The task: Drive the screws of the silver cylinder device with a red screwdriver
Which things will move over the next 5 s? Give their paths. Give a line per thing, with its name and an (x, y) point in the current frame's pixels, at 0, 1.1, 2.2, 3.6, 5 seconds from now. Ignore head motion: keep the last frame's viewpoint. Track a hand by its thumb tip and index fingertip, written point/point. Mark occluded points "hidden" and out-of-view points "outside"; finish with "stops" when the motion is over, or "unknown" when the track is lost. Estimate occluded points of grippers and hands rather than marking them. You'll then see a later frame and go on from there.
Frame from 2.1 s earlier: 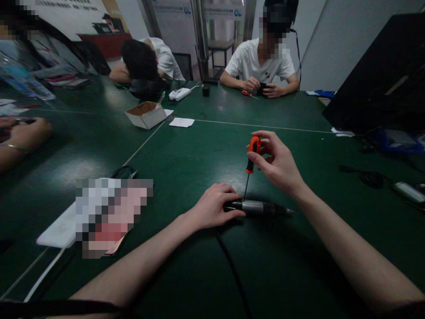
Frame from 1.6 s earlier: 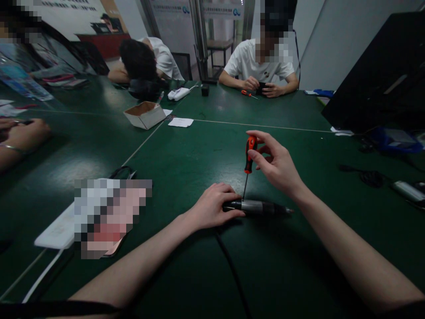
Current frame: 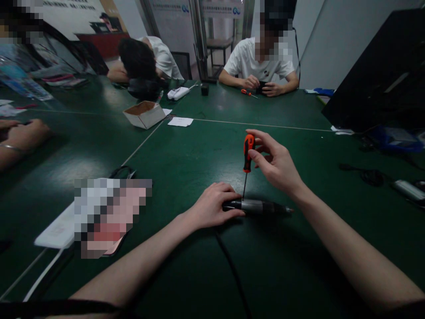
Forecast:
red and black screwdriver: (248, 159) (252, 156) (251, 159) (253, 158) (254, 185)
right hand: (249, 153)/(245, 134) (253, 150)/(251, 132) (246, 156)/(250, 137) (248, 154)/(253, 136) (248, 191)/(248, 193)

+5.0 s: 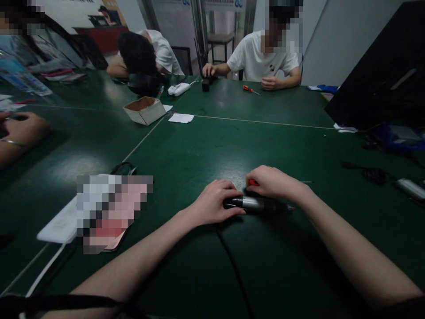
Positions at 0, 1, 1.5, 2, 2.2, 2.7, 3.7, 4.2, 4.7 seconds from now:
red and black screwdriver: (255, 183) (344, 235) (417, 237) outside (367, 208) (259, 191) (253, 193) stops
silver and black corded cylinder device: (253, 204) (323, 225) (414, 248) outside outside stops
left hand: (244, 214)/(244, 198) (244, 204)/(246, 191) (243, 201)/(246, 193) (243, 199)/(246, 192) (240, 196)/(243, 191) (238, 196)/(241, 192) stops
right hand: (249, 188)/(249, 190) (328, 232)/(318, 219) unknown

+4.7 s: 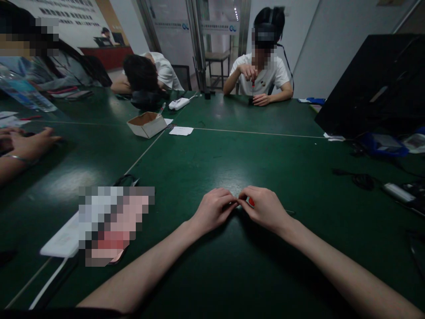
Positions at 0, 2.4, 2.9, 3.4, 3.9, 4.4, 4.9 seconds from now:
red and black screwdriver: (252, 202) hidden hidden hidden (308, 224) (266, 213) (259, 199)
silver and black corded cylinder device: outside outside outside (347, 231) (293, 220) (242, 214) (243, 215)
left hand: (236, 203)/(237, 206) (241, 203)/(240, 204) (241, 203)/(240, 203) (241, 203)/(240, 204) (242, 206)/(241, 203) (240, 229)/(243, 209) (238, 230)/(242, 212)

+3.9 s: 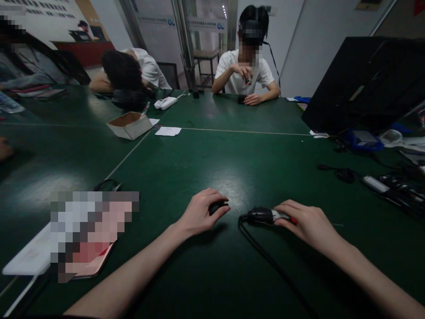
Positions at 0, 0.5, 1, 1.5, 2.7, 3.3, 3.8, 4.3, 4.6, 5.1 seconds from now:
red and black screwdriver: (294, 220) (253, 212) (244, 199) (245, 186) (234, 195) (233, 196) (233, 197) (228, 202) (217, 203) (220, 208)
silver and black corded cylinder device: (279, 217) (230, 214) (230, 216) (231, 216) (231, 217) (231, 217) (231, 218) (220, 216) (224, 219) (219, 214)
left hand: (229, 207)/(228, 204) (227, 230)/(231, 210) (225, 231)/(230, 213) (225, 231)/(230, 213) (226, 229)/(226, 216) (226, 230)/(227, 215) (226, 229)/(226, 215) (224, 222)/(225, 216) (224, 220)/(225, 215) (228, 221)/(222, 216)
right hand: (278, 218)/(274, 212) (227, 221)/(230, 213) (238, 207)/(226, 196) (236, 193)/(235, 181) (224, 205)/(226, 192) (222, 206)/(225, 193) (220, 206)/(223, 194) (215, 220)/(206, 212) (225, 210)/(204, 202) (218, 215)/(216, 206)

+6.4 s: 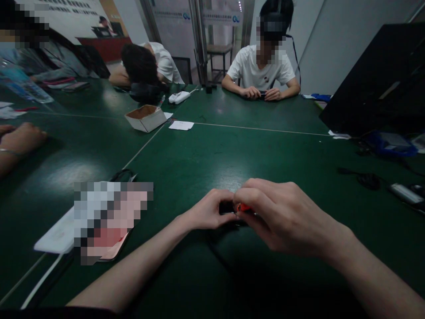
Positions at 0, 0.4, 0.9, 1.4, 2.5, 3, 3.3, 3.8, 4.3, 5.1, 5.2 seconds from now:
red and black screwdriver: (243, 207) (244, 210) (247, 207) (246, 209) (245, 216) (249, 210) (247, 215) (248, 212) (252, 207) (250, 210) (249, 213)
silver and black corded cylinder device: (232, 211) (234, 213) (235, 217) (236, 215) (237, 218) (241, 217) (238, 217) (239, 217) (243, 217) (241, 216) (239, 215)
right hand: (246, 213)/(235, 206) (245, 217)/(233, 210) (242, 218)/(235, 214) (242, 219)/(238, 216) (244, 219)/(241, 214) (253, 216)/(241, 211) (242, 224)/(246, 214) (247, 216)/(243, 209) (254, 214)/(245, 210) (250, 215)/(242, 209) (244, 221)/(245, 210)

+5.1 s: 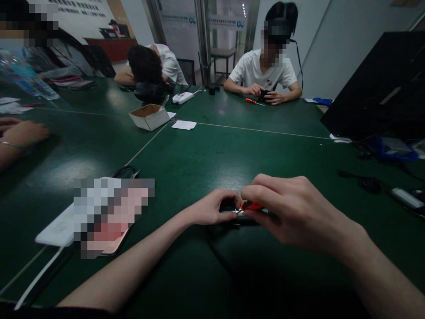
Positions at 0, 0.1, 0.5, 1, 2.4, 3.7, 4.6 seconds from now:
right hand: (251, 210)/(243, 204) (245, 216)/(247, 206) (255, 211)/(242, 203) (253, 210)/(241, 201) (257, 209)/(247, 204) (258, 209)/(245, 203) (247, 212)/(253, 202)

